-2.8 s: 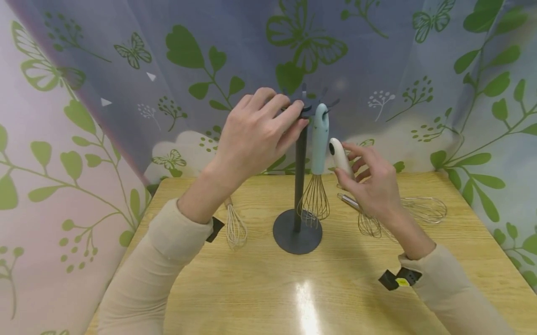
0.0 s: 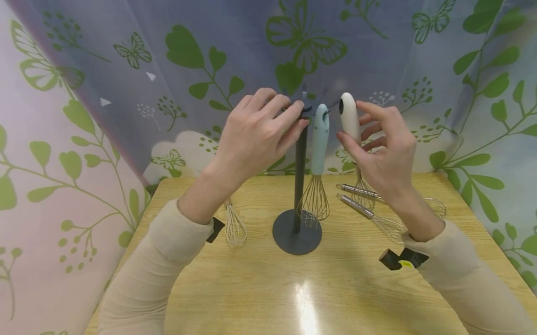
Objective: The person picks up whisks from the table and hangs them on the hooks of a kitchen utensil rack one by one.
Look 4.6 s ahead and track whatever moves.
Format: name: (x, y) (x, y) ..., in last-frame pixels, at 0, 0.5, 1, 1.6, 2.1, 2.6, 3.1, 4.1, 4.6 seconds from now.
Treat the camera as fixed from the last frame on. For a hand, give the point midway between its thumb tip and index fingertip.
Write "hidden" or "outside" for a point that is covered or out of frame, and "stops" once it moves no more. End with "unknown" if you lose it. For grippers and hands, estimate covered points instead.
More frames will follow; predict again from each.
white-handled whisk: (355, 145) (353, 143) (350, 142) (347, 145) (344, 149) (340, 147) (335, 148) stops
right hand: (345, 121) (343, 120) (340, 119) (336, 123) (334, 125) (333, 128) (332, 129) stops

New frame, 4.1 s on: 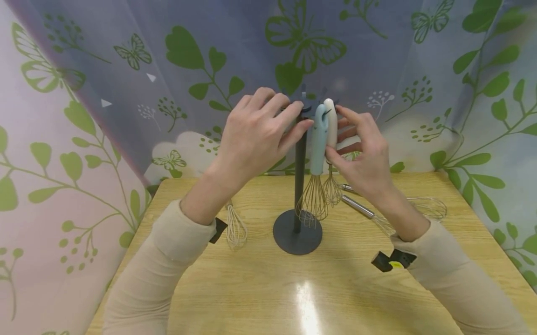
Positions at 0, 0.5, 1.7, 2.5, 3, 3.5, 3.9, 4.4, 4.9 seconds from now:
white-handled whisk: (331, 147) (331, 147) (331, 150) (332, 155) (332, 159) (332, 164) (330, 167) stops
black utensil rack with hooks: (300, 178) (299, 178) (298, 180) (299, 182) (301, 184) (300, 186) stops
left hand: (303, 117) (302, 117) (300, 116) (296, 119) (297, 120) (295, 122) stops
right hand: (329, 129) (329, 131) (329, 132) (328, 138) (330, 143) (329, 148) (326, 150) (327, 154) (336, 162)

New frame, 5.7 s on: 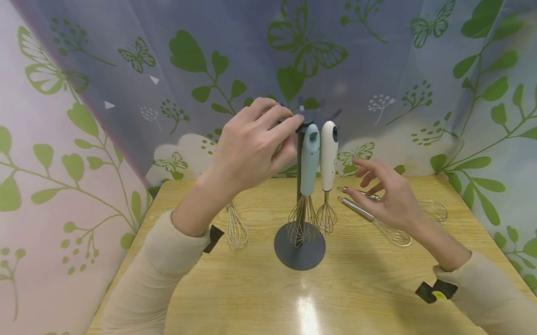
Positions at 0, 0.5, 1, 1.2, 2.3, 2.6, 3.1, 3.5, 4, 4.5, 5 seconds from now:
right hand: (347, 177) (346, 185) (346, 188) (346, 188) (345, 192) (346, 193) (346, 196) (346, 198) (347, 200) stops

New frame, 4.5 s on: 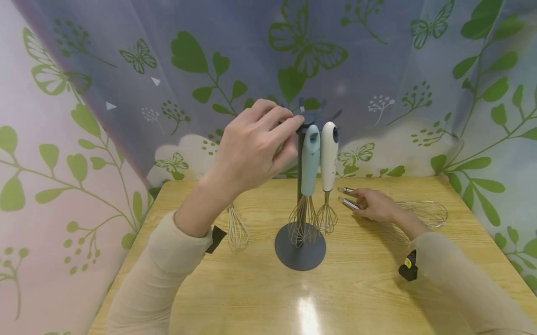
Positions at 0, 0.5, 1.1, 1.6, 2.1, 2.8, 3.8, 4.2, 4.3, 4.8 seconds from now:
short steel whisk: (376, 221) (376, 220) (376, 221) (376, 220) (376, 218) (376, 215) (373, 212) (373, 209) (372, 209) (370, 206)
right hand: (347, 202) (346, 203) (346, 204) (347, 203) (348, 202) (348, 197) (344, 193) (343, 190) (342, 190) (341, 186)

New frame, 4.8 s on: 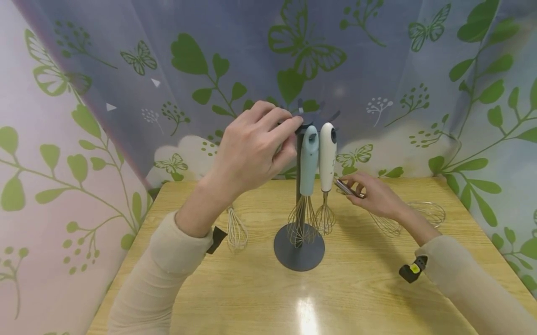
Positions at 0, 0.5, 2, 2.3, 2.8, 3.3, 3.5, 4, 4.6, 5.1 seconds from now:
short steel whisk: (368, 207) (365, 200) (360, 187) (359, 186) (357, 181) (355, 175) (354, 172) (356, 168) (355, 162) (353, 158)
right hand: (340, 187) (339, 182) (340, 169) (340, 167) (342, 162) (344, 157) (345, 156) (346, 147) (346, 139) (345, 137)

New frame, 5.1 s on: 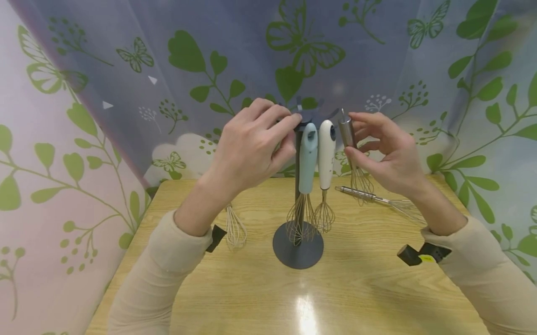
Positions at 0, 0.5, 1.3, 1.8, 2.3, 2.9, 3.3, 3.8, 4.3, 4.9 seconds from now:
short steel whisk: (352, 156) (350, 155) (346, 157) (343, 160) (338, 159) (334, 167) (329, 194) stops
right hand: (344, 135) (343, 136) (338, 139) (333, 138) (333, 141) (332, 139) (336, 130) (334, 121) (331, 120) (330, 119)

